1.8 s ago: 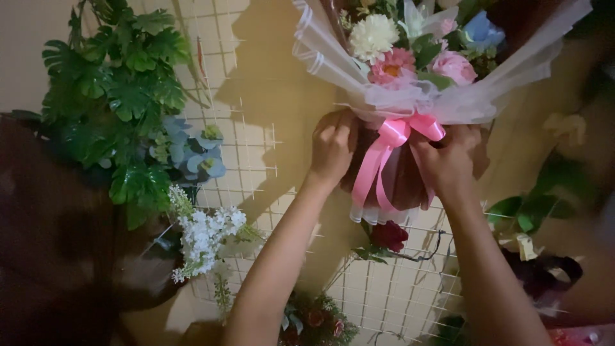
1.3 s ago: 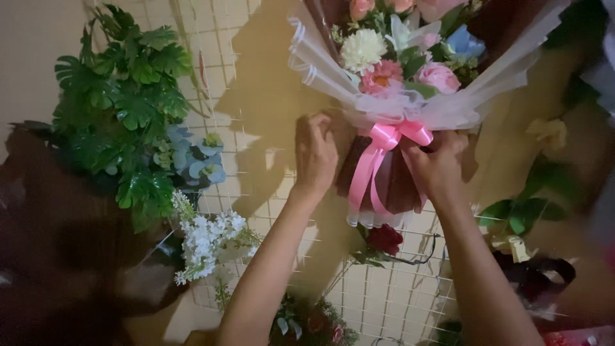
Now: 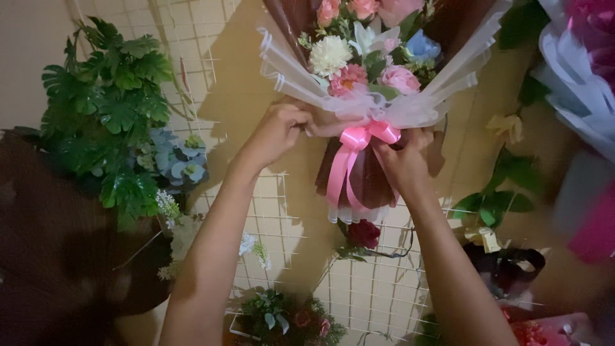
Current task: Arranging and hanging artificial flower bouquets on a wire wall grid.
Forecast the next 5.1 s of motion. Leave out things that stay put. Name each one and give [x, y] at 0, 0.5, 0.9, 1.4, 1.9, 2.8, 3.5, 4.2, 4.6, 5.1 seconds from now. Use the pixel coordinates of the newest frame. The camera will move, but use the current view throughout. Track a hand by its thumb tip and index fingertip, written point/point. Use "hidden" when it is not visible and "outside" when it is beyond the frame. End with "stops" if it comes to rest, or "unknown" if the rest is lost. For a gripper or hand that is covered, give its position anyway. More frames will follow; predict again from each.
large brown-wrapped bouquet with pink bow: [373, 90] [371, 87] [370, 87] [369, 91] [369, 93] [367, 89] [369, 88] [368, 89] [367, 99] [365, 103]
left hand: [294, 128]/[311, 125] [304, 141]/[307, 130] [320, 135]/[321, 130] [314, 127]/[318, 119] [320, 122]/[318, 118] [325, 127]/[322, 116] [330, 128]/[328, 112] [333, 129]/[330, 116] [333, 146]/[319, 126] [339, 157]/[326, 138]
right hand: [371, 138]/[392, 122] [371, 137]/[392, 119] [368, 137]/[391, 123] [367, 138]/[392, 117] [377, 145]/[382, 130] [392, 132]/[395, 131] [396, 132]/[392, 129] [393, 133]/[395, 126] [391, 143]/[395, 132] [391, 149]/[390, 137]

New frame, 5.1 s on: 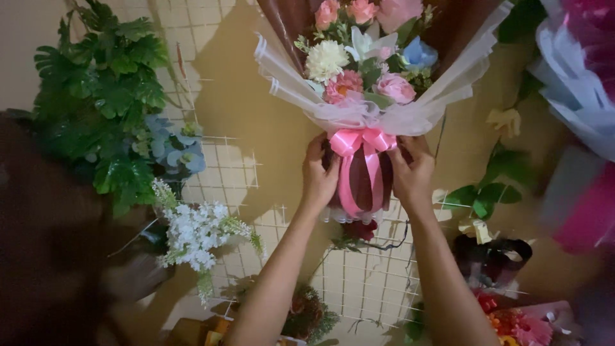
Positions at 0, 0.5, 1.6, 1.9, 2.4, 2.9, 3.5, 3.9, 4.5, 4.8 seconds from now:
large brown-wrapped bouquet with pink bow: [367, 97] [368, 95] [379, 94] [370, 97] [364, 99] [359, 101] [361, 104] [360, 116] [359, 118] [358, 140]
left hand: [341, 151]/[327, 132] [277, 105]/[262, 75] [274, 96]/[278, 81] [251, 102]/[239, 66] [322, 152]/[314, 137] [329, 151]/[318, 128] [338, 141]/[322, 128] [337, 139]/[324, 119] [330, 144]/[315, 124] [304, 241]/[304, 234]
right hand: [392, 145]/[391, 132] [399, 152]/[406, 137] [394, 150]/[400, 131] [407, 147]/[408, 138] [397, 137]/[398, 133] [387, 136]/[390, 129] [379, 139]/[390, 127] [381, 137]/[393, 121] [379, 152]/[394, 131] [399, 229]/[414, 219]

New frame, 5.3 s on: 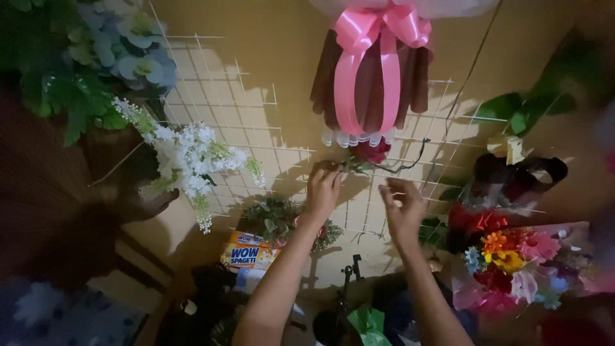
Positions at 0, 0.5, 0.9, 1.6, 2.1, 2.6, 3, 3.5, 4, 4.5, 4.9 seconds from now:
single dark red artificial rose: [369, 152] [398, 158] [371, 176] [383, 197] [378, 195] [378, 187] [377, 234] [382, 198] [457, 213] [409, 217] [382, 219]
left hand: [339, 178]/[342, 172] [321, 187]/[338, 166] [326, 188]/[329, 174] [326, 192]/[338, 168] [308, 200]/[325, 185] [286, 214]/[300, 193] [293, 215]/[302, 196] [293, 211]/[299, 193] [292, 205]/[295, 190] [262, 214]/[267, 199] [223, 239]/[218, 224]
right hand: [382, 185]/[389, 180] [360, 172]/[361, 171] [358, 194]/[355, 183] [362, 197]/[362, 192] [363, 206]/[363, 203] [371, 200]/[370, 196] [377, 229]/[379, 223] [369, 199]/[371, 199] [391, 225]/[397, 216] [391, 246]/[402, 232] [344, 236]/[354, 217]

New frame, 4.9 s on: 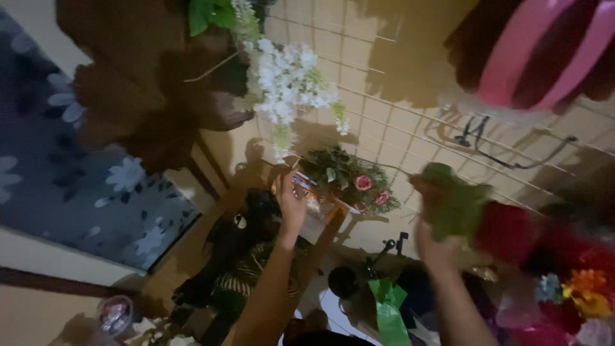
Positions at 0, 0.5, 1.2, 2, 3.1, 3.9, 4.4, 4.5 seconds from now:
single dark red artificial rose: [500, 231] [336, 144] [315, 126] [310, 145] [300, 130] stops
left hand: [296, 184]/[296, 169] [268, 192]/[265, 175] [290, 172]/[277, 149] [300, 173]/[282, 153] [299, 159]/[289, 155] [344, 234]/[336, 225] [348, 295]/[342, 287] [349, 303]/[342, 293]
right hand: [416, 223]/[435, 207] [321, 157]/[320, 152] [302, 141]/[299, 137] [302, 155]/[303, 145] [346, 184]/[344, 184] [388, 242]/[388, 246] [447, 311]/[439, 312] [461, 327]/[454, 328]

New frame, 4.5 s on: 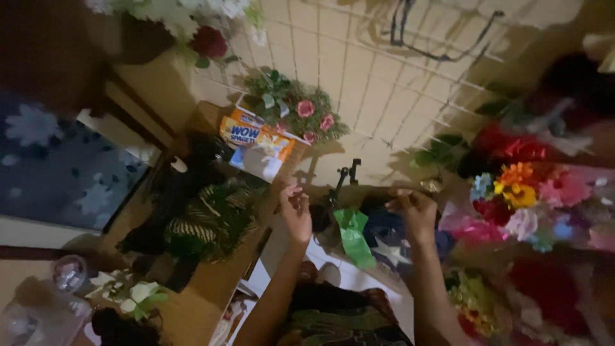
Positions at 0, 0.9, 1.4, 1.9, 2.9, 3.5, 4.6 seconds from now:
left hand: [304, 196]/[297, 187] [339, 256]/[333, 251] [382, 262]/[379, 262] [515, 220]/[512, 209] [557, 124]/[544, 86] [547, 130]/[532, 87] [542, 128]/[530, 94]
right hand: [399, 191]/[395, 194] [404, 254]/[404, 257] [472, 288]/[464, 286] [569, 319]/[558, 314] [558, 254]/[548, 259] [589, 146]/[605, 137] [587, 135]/[598, 117]

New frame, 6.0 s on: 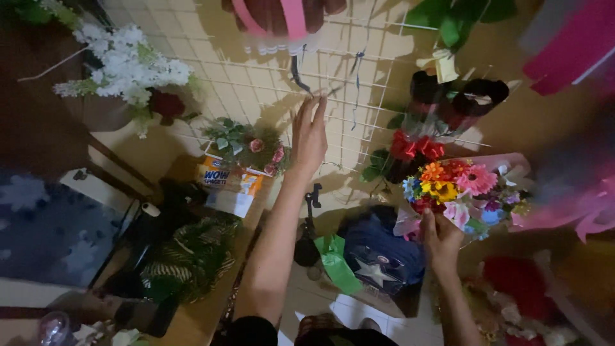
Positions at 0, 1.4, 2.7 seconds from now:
left hand: [320, 122]/[323, 97] [286, 156]/[284, 153] [366, 250]/[358, 252]
right hand: [426, 212]/[422, 229] [338, 213]/[339, 215] [396, 277]/[401, 280]

